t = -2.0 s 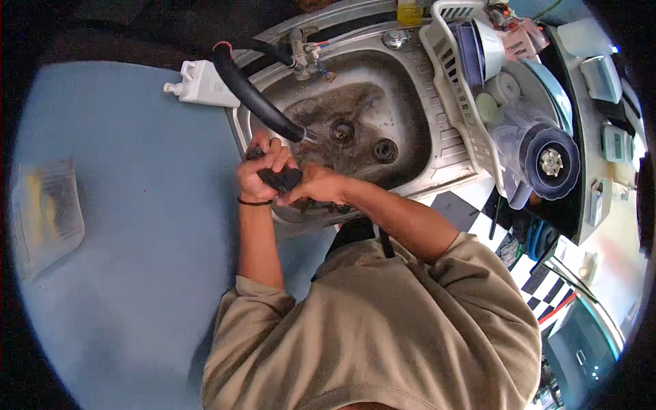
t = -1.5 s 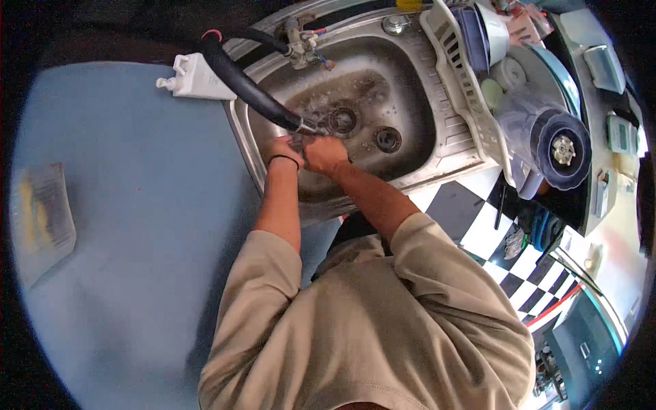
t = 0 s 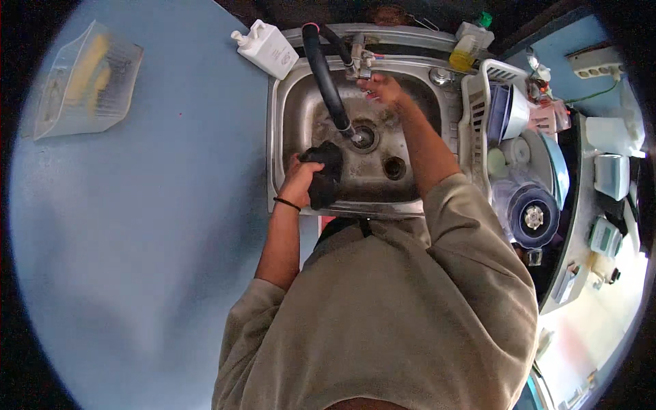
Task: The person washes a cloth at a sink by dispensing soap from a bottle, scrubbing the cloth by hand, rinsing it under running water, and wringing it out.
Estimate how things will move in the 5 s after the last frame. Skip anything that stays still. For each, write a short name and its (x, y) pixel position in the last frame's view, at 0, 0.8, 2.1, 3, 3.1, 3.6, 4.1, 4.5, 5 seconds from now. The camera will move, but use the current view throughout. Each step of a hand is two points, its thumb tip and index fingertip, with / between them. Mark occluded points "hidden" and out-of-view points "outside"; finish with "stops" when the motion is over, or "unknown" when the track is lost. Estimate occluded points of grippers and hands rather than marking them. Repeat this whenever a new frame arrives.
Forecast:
dark cloth: (324, 172) (359, 131) (328, 131) (402, 116) (389, 113) (331, 125) (334, 142) (383, 136) (399, 144)
left hand: (320, 163)/(317, 153) (357, 131)/(358, 109) (310, 150)/(306, 138) (379, 134)/(374, 121) (367, 132)/(364, 121) (311, 125)/(308, 110) (327, 157)/(316, 132) (392, 141)/(385, 124) (382, 155)/(380, 136)
right hand: (358, 75)/(364, 84) (351, 146)/(354, 116) (364, 113)/(362, 107) (442, 118)/(447, 107) (435, 116)/(439, 104) (351, 139)/(355, 128) (370, 129)/(369, 113) (396, 141)/(391, 124) (431, 147)/(432, 130)

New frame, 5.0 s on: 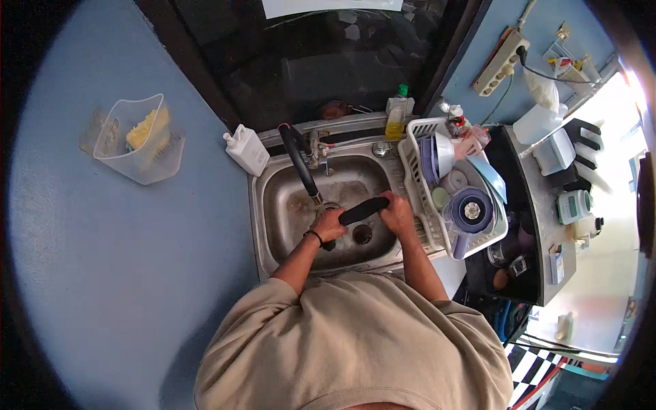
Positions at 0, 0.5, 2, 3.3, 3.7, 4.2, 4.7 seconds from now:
dark cloth: (360, 212) (359, 208) (362, 201) (358, 203) (352, 213) (308, 227) (322, 199)
left hand: (348, 225)/(343, 211) (357, 219)/(350, 199) (365, 165)/(364, 168) (364, 174)/(367, 170) (342, 189)/(344, 193) (285, 199)/(296, 204) (304, 200)/(298, 196)
right hand: (385, 205)/(382, 193) (384, 206)/(381, 194) (358, 203)/(353, 215) (351, 216)/(350, 218) (353, 215)/(358, 210) (306, 222)/(305, 224) (317, 184)/(310, 194)

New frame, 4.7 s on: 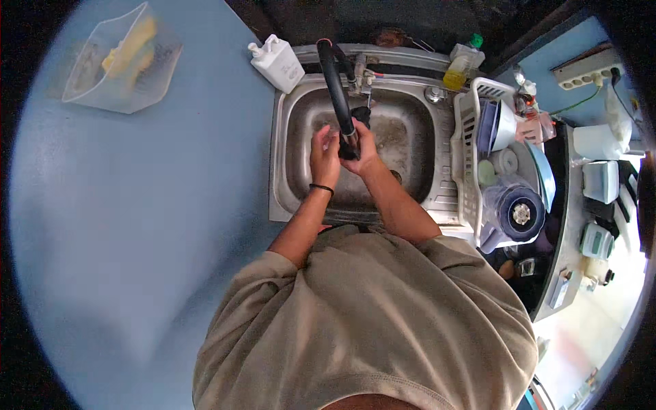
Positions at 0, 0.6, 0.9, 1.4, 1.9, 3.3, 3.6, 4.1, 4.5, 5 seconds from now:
dark cloth: (355, 133) (353, 148) (360, 161) (364, 160) (353, 149) (374, 171) (363, 166) (341, 143) (355, 143) (369, 146)
left hand: (333, 131)/(327, 124) (331, 123)/(343, 124) (335, 108)/(359, 114) (363, 112)/(362, 116) (346, 116)/(343, 121) (352, 111)/(365, 122) (341, 108)/(354, 113) (313, 82)/(323, 94) (315, 89)/(342, 89) (348, 90)/(354, 95)
right hand: (352, 116)/(341, 125) (354, 125)/(343, 134) (357, 143)/(347, 155) (355, 167)/(359, 170) (360, 155)/(364, 143) (383, 145)/(360, 163) (370, 149)/(348, 166) (344, 126)/(326, 140) (357, 117)/(337, 129) (372, 133)/(356, 146)

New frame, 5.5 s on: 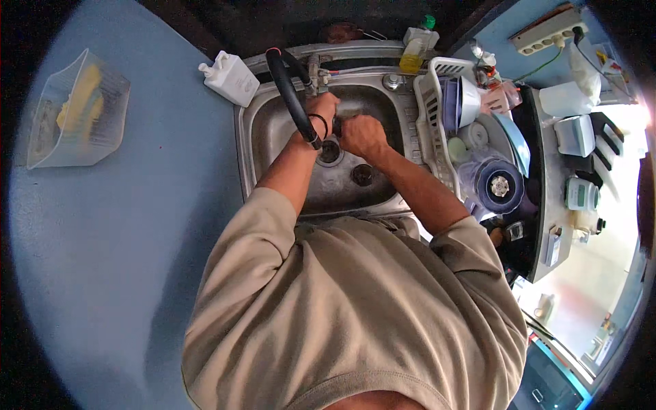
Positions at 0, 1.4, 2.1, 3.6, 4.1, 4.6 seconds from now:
dark cloth: (337, 126) (328, 127) (396, 133) (452, 64) (394, 58) (375, 179)
left hand: (337, 94)/(334, 99) (312, 90)/(311, 102) (250, 124)/(239, 110) outside/(460, 4) (430, 39)/(407, 38) (408, 178)/(389, 178)
right hand: (346, 132)/(353, 131) (336, 129)/(341, 121) (397, 142)/(381, 141) (426, 61)/(462, 53) (375, 90)/(403, 73) (377, 173)/(372, 149)

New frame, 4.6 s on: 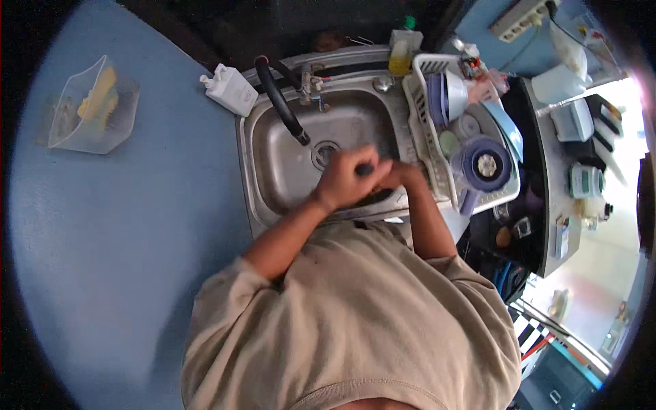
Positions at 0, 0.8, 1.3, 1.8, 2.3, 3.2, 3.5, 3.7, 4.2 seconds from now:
dark cloth: (366, 171) (291, 241) (389, 270) (491, 348) (501, 384) (530, 391) (550, 377) (556, 374) (564, 373)
left hand: (392, 164)/(375, 166) (301, 220)/(292, 227) (407, 256)/(410, 240) (507, 349)/(510, 322) (501, 377)/(500, 372) (533, 388)/(536, 381) (547, 380)/(550, 375) (557, 377)/(558, 372) (561, 379)/(562, 375)
right hand: (370, 169)/(365, 146) (329, 88)/(317, 107) (386, 272)/(391, 248) (494, 352)/(496, 348) (507, 390)/(507, 391) (529, 395)/(530, 394) (546, 382)/(549, 382) (556, 374)/(556, 372) (567, 370)/(567, 369)

